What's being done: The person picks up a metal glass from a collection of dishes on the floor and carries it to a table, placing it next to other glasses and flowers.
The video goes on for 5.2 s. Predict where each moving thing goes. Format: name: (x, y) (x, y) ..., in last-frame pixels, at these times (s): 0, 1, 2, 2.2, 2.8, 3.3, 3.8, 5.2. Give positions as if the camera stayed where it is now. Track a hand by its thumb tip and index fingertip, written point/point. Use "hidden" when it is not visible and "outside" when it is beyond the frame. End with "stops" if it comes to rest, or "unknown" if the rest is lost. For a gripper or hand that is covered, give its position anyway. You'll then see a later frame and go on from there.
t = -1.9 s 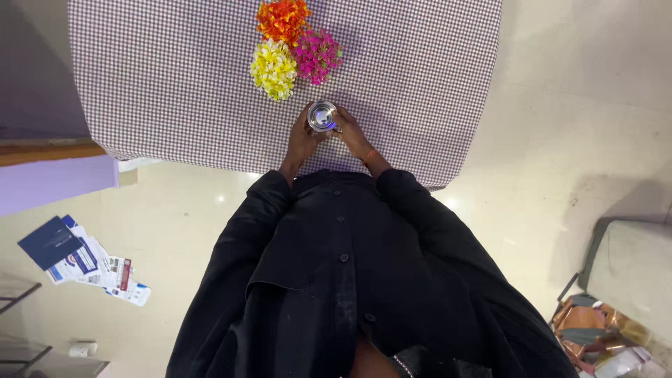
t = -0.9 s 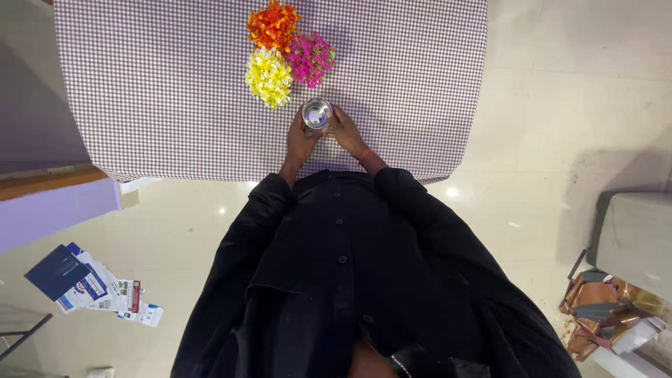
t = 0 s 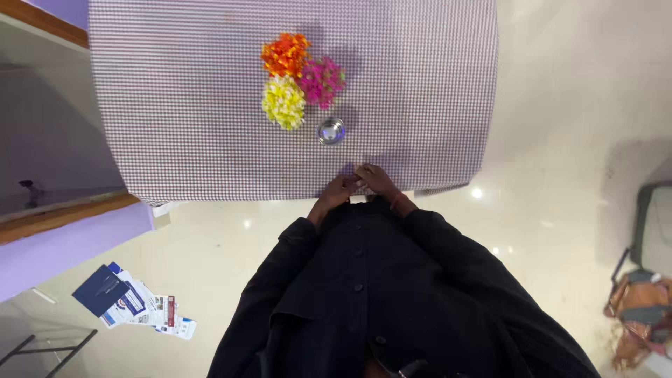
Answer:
left hand: (360, 183)/(354, 182) (395, 229)/(384, 230) (485, 250)/(469, 239) (498, 247)/(483, 236) (519, 220)/(500, 213) (594, 166)/(569, 167) (610, 153)/(585, 152) outside
right hand: (356, 168)/(356, 177) (440, 247)/(436, 246) (495, 291)/(485, 293) (516, 283)/(503, 284) (548, 264)/(534, 268) (609, 252)/(593, 256) (644, 206)/(632, 212) outside

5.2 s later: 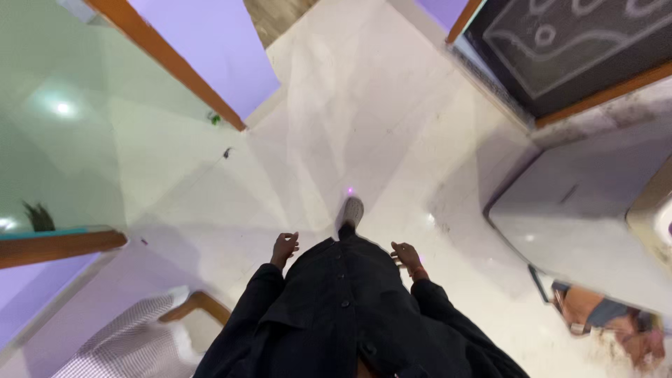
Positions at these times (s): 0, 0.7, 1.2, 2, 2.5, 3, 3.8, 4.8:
left hand: (301, 233)/(295, 236) (312, 153)/(306, 160) (313, 80)/(311, 92) (310, 32)/(309, 48) outside outside outside outside
right hand: (387, 242)/(388, 249) (381, 153)/(385, 160) (381, 72)/(386, 82) (388, 11)/(394, 23) outside outside outside outside

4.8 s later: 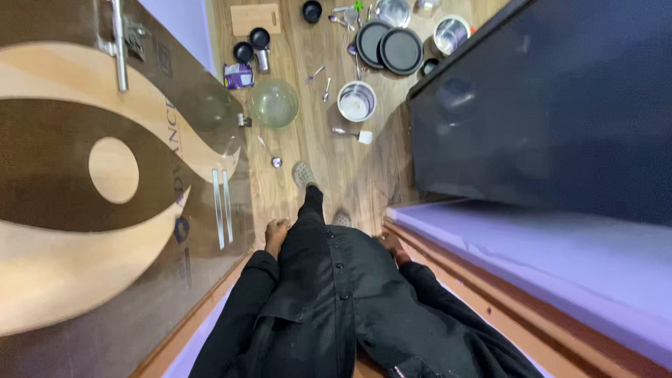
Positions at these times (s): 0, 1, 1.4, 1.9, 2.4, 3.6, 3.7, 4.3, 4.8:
steel drinking glass: (262, 60) (262, 60) (262, 60) (262, 60) (262, 60) (262, 60) (262, 60) (267, 57) (264, 43)
left hand: (290, 213)/(288, 218) (264, 175)/(269, 186) (267, 105)/(266, 114) (269, 68)/(267, 76) (255, 60)/(251, 68) (257, 46)/(256, 53) (261, 51)/(261, 57) (263, 51)/(261, 58) (257, 36)/(257, 38)
right hand: (367, 231)/(373, 238) (351, 136)/(355, 142) (353, 94)/(356, 101) (349, 53)/(356, 61) (313, 34)/(321, 43) (276, 45)/(281, 43) (273, 43)/(278, 44) (270, 45)/(271, 55) (265, 34)/(266, 39)

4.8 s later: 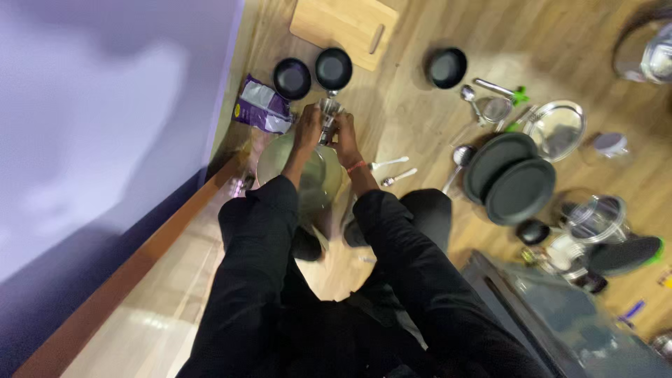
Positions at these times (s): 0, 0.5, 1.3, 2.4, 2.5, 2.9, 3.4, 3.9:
steel drinking glass: (328, 119) (373, 281) outside outside outside outside outside outside
left hand: (322, 107)/(321, 96) (373, 282)/(376, 278) outside outside outside outside outside outside
right hand: (338, 115)/(335, 118) (402, 288)/(393, 256) outside outside outside outside outside outside

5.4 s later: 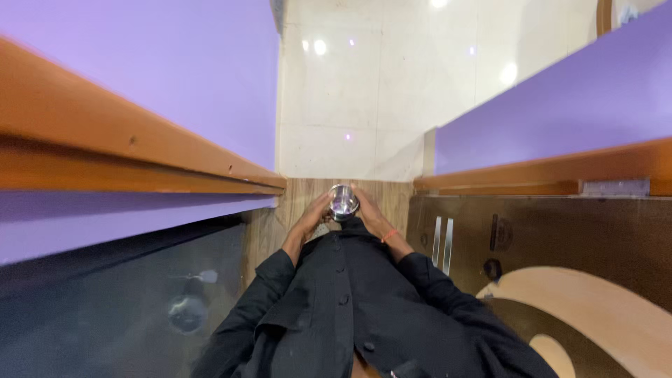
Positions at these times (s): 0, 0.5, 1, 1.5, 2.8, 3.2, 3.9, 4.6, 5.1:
steel drinking glass: (343, 202) (352, 157) (385, 122) (398, 90) outside outside outside outside outside
left hand: (331, 192)/(337, 190) (344, 146)/(348, 149) (380, 106)/(378, 115) (397, 69)/(396, 86) outside outside outside outside outside
right hand: (353, 186)/(342, 188) (363, 141)/(353, 146) (402, 104)/(387, 113) (418, 76)/(404, 83) outside outside outside outside outside

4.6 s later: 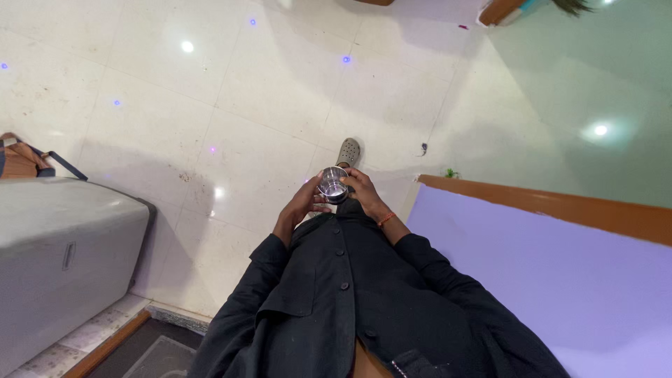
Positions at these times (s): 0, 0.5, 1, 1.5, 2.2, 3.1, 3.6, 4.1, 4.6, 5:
steel drinking glass: (334, 185) (362, 88) (402, 68) outside outside outside outside outside outside outside
left hand: (320, 172)/(329, 176) (349, 79)/(355, 89) (396, 50)/(398, 63) outside outside outside outside outside outside outside
right hand: (342, 178)/(339, 174) (376, 71)/(366, 82) (423, 60)/(407, 69) outside outside outside outside outside outside outside

